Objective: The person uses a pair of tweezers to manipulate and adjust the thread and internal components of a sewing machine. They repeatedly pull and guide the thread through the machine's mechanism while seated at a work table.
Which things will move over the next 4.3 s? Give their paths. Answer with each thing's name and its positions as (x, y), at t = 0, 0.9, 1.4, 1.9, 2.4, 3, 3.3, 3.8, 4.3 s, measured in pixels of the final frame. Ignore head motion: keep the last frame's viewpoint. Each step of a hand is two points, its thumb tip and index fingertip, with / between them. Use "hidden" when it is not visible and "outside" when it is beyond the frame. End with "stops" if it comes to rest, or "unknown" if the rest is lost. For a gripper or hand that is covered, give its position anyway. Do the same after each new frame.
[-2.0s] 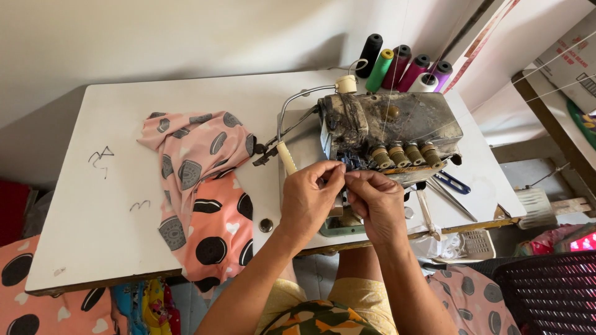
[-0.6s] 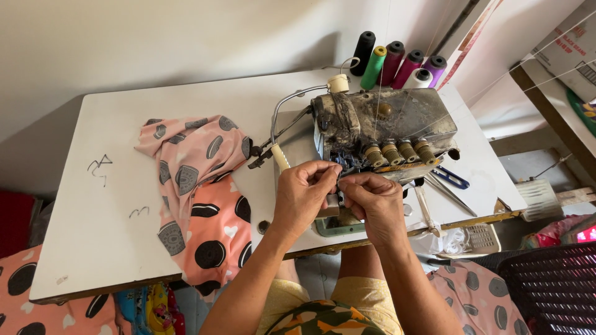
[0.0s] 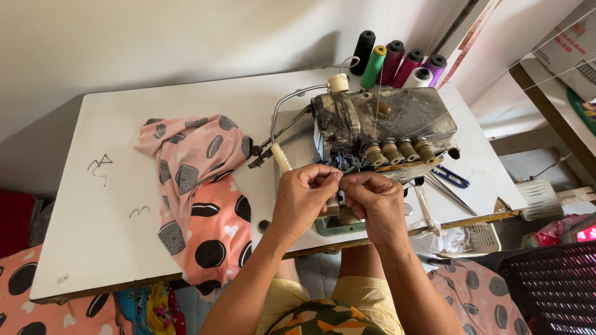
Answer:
white sewing thread: (342, 175) (338, 173) (339, 173) (336, 178) (325, 170) (309, 181) (301, 178) (304, 174) (303, 179)
left hand: (339, 180)/(342, 175) (332, 180)/(336, 174) (325, 174)/(329, 172) (318, 170)/(319, 167) (297, 183)/(297, 173) (284, 184)/(287, 175) (280, 180)/(283, 175) (289, 181)/(292, 177) (287, 201)/(298, 191)
right hand: (344, 186)/(343, 178) (344, 173)/(340, 174) (350, 177)/(349, 178) (343, 185)/(346, 186) (335, 193)/(328, 178) (308, 184)/(304, 176) (294, 185)/(288, 177) (291, 181)/(288, 172) (292, 179)/(285, 171)

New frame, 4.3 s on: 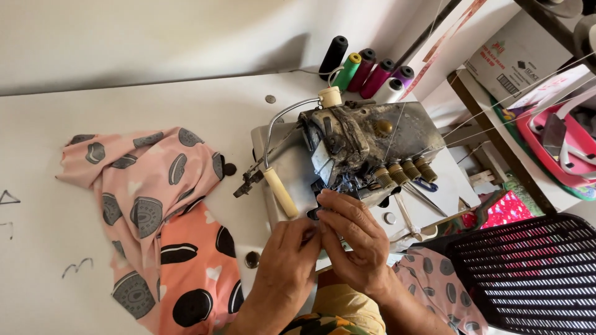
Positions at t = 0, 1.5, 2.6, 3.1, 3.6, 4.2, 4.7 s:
metal tweezers: (425, 199) (425, 199) (425, 199) (425, 199) (425, 199) (412, 194) (431, 207)
white sewing thread: (320, 214) (334, 221) (345, 227) (349, 232) (338, 217) (330, 211) (340, 233)
left hand: (307, 242)/(325, 232) (336, 223)/(338, 213) (352, 241)/(356, 238) (350, 265)/(357, 266) (328, 282)/(347, 273) (325, 220)/(318, 221) (335, 237)/(335, 235)
right hand: (323, 222)/(318, 215) (437, 316)/(431, 315) (353, 243)/(352, 234) (366, 258)/(362, 240) (440, 195)/(441, 192) (415, 205)/(420, 201) (441, 231)/(440, 214)

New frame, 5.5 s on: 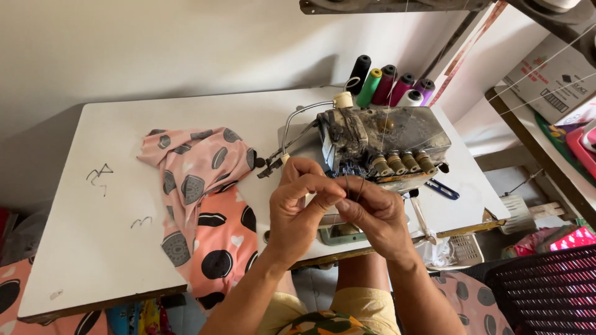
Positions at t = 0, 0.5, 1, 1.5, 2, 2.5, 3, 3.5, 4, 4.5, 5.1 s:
metal tweezers: (361, 190) (379, 187) (372, 188) (373, 192) (380, 194) (382, 198) (417, 193) (430, 187) (433, 178) (471, 175) (416, 191)
cream gooseneck sewing lamp: (286, 161) (286, 161) (286, 161) (286, 161) (286, 161) (286, 161) (304, 184) (343, 187) (339, 182) stops
white sewing thread: (343, 194) (347, 187) (345, 185) (341, 191) (350, 198) (346, 195) (363, 188) (371, 186) (374, 182) (377, 174) (379, 174)
left hand: (340, 190)/(341, 193) (343, 188)/(343, 183) (342, 186)/(343, 182) (336, 188)/(340, 187) (343, 201)/(349, 197) (343, 193)/(339, 200) (298, 151)/(287, 125) (342, 151)/(346, 135) (366, 186)/(372, 167) (374, 174)/(369, 177) (364, 165)/(363, 175)
right hand: (336, 204)/(331, 189) (348, 192)/(344, 187) (339, 199)/(347, 179) (344, 199)/(338, 203) (352, 203)/(348, 213) (345, 202)/(342, 204) (368, 192)/(366, 199) (375, 192)/(373, 198) (374, 186)/(372, 192) (403, 192)/(400, 173) (369, 222)/(375, 196)

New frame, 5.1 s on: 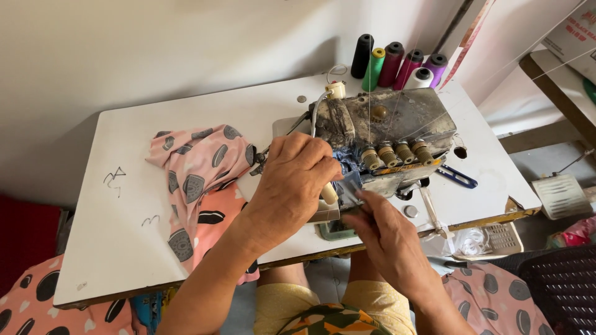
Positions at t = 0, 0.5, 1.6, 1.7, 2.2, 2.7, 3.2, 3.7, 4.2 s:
metal tweezers: (359, 203) (350, 196) (375, 207) (377, 206) (372, 202) (369, 205) (369, 202) stops
white sewing thread: (343, 177) (341, 181) (342, 169) (340, 168) (337, 168) stops
left hand: (330, 166)/(329, 177) (316, 171)/(329, 183) (287, 211)/(286, 204) (274, 224)/(277, 225) (273, 219)/(275, 224) (271, 219)/(275, 223) (269, 219)/(273, 223) stops
right hand: (347, 224)/(356, 196) (350, 212)/(354, 199) (358, 189)/(350, 202) (359, 189)/(350, 203) (354, 183)/(345, 195) (352, 186)/(342, 198) (353, 182)/(343, 193) stops

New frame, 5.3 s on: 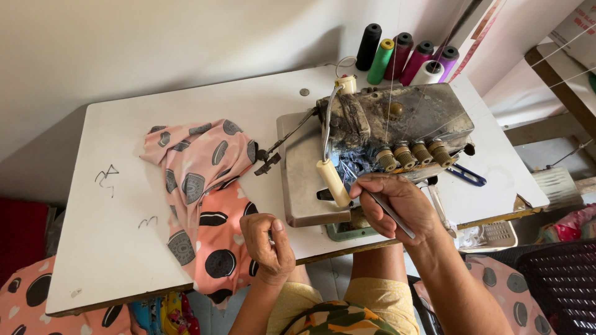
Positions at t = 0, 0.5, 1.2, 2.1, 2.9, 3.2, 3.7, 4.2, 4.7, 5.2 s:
metal tweezers: (381, 203) (381, 203) (381, 202) (380, 201) (388, 208) (393, 213) (391, 215) (389, 214) (372, 200) (382, 231)
white sewing thread: (348, 168) (348, 169) (349, 168) (349, 167) (355, 170) (363, 173) (368, 178) (372, 173) (362, 171) (363, 182)
left hand: (275, 224)/(278, 228) (273, 224)/(277, 228) (273, 225)/(276, 229) (272, 223)/(277, 228) (276, 223)/(281, 229) (300, 221)/(300, 220) (350, 192)/(338, 185) (346, 190)/(339, 185) (343, 190)/(338, 188) (335, 193)/(329, 187)
right hand: (363, 183)/(353, 195) (363, 184)/(354, 194) (363, 179)/(350, 192) (359, 180)/(350, 194) (366, 182)/(352, 200) (372, 187)/(361, 199) (386, 197)/(370, 205) (379, 186)/(364, 193) (364, 176)/(349, 179) (368, 201)/(356, 207)

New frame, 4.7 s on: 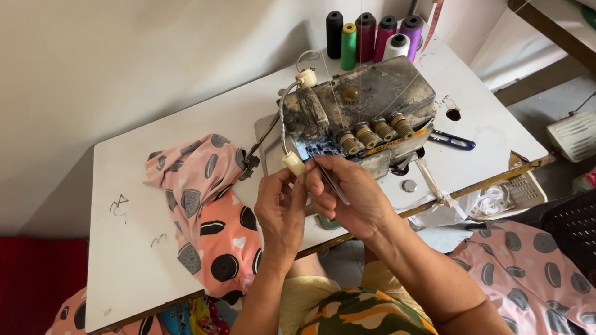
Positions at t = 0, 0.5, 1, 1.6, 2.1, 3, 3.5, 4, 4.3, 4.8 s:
metal tweezers: (329, 180) (339, 206) (332, 178) (324, 172) (324, 172) (329, 172) (329, 171) (328, 168) (329, 169) (382, 220)
right hand: (317, 159)/(304, 164) (321, 180)/(311, 188) (332, 184)/(323, 194) (325, 183)/(328, 186) (326, 182)/(330, 187) (327, 183)/(335, 189) (327, 181)/(335, 188) (324, 177)/(333, 182) (326, 179)/(335, 182) (369, 196)/(347, 186)

